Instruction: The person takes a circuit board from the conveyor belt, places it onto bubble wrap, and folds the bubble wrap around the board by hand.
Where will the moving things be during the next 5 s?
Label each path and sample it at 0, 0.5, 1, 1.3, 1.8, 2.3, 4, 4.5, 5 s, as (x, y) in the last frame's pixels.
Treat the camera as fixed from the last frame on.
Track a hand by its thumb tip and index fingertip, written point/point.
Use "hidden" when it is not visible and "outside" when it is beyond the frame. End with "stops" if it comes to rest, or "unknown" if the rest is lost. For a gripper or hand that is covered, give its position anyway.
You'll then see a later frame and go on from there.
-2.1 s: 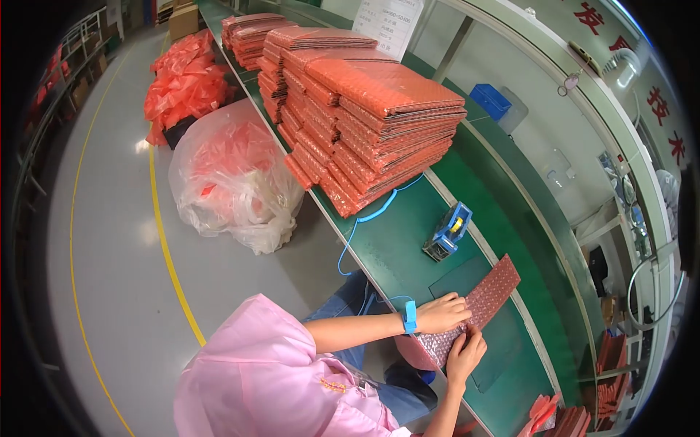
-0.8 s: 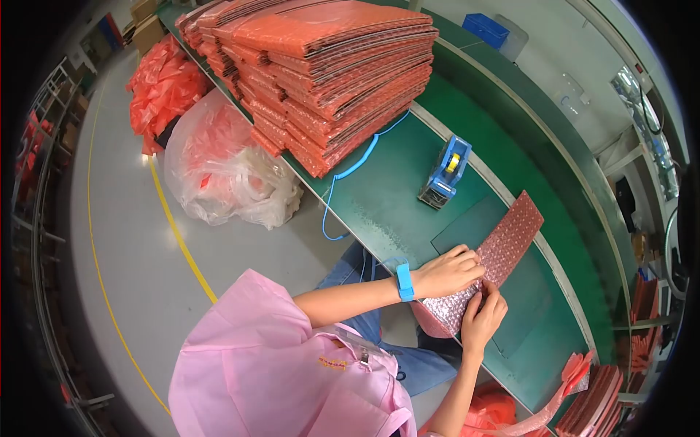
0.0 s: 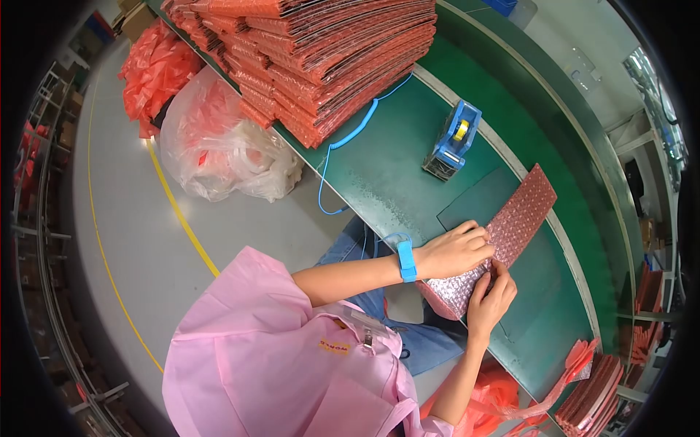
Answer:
circuit board in pink bubble wrap: (493, 244) (495, 243) (510, 250) (512, 253) (510, 254) (508, 252) (507, 250) (510, 250) (501, 255)
right hand: (487, 277)/(496, 262) (488, 276)/(496, 261) (490, 281)/(503, 269) stops

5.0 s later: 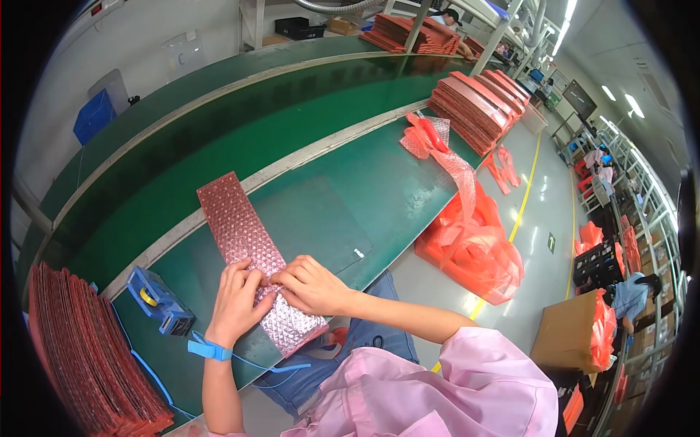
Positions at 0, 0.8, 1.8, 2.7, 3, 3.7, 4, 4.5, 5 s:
circuit board in pink bubble wrap: (264, 275) (271, 287) (276, 279) (252, 268) (254, 263) (261, 258) (261, 249) (276, 247) (259, 259)
red plastic stool: hidden hidden hidden (395, 386) (386, 393) (404, 367) (408, 364) (381, 375) (379, 374)

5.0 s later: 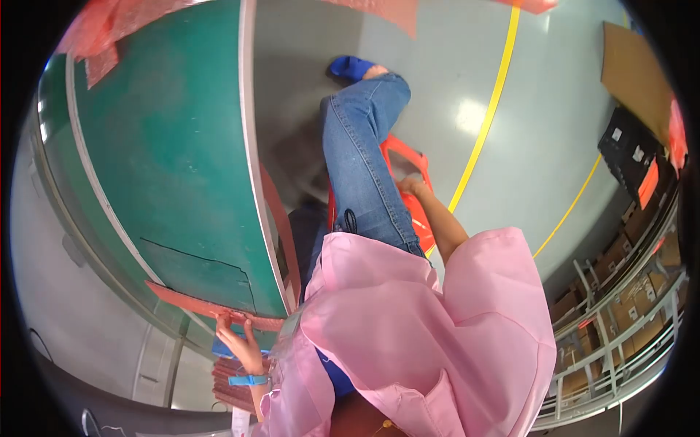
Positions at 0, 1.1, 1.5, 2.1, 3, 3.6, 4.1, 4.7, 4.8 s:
circuit board in pink bubble wrap: (214, 311) (223, 310) (215, 302) (208, 308) (202, 303) (204, 301) (205, 308) (197, 284) (197, 284)
left hand: (246, 320)/(221, 311) (238, 308)/(222, 308) (229, 300)/(213, 302) (223, 306)/(212, 311) (225, 307)/(219, 310) (224, 306)/(219, 309) (224, 306)/(219, 309) (226, 265)/(210, 264) (222, 261)/(206, 260)
right hand: (388, 173)/(396, 185) (335, 228)/(337, 199) (248, 339)/(234, 329) (218, 302)/(206, 305) (198, 297)/(189, 296) (199, 294)/(189, 294) (193, 308)/(186, 304) (204, 297)/(198, 297) (203, 297)/(197, 297)

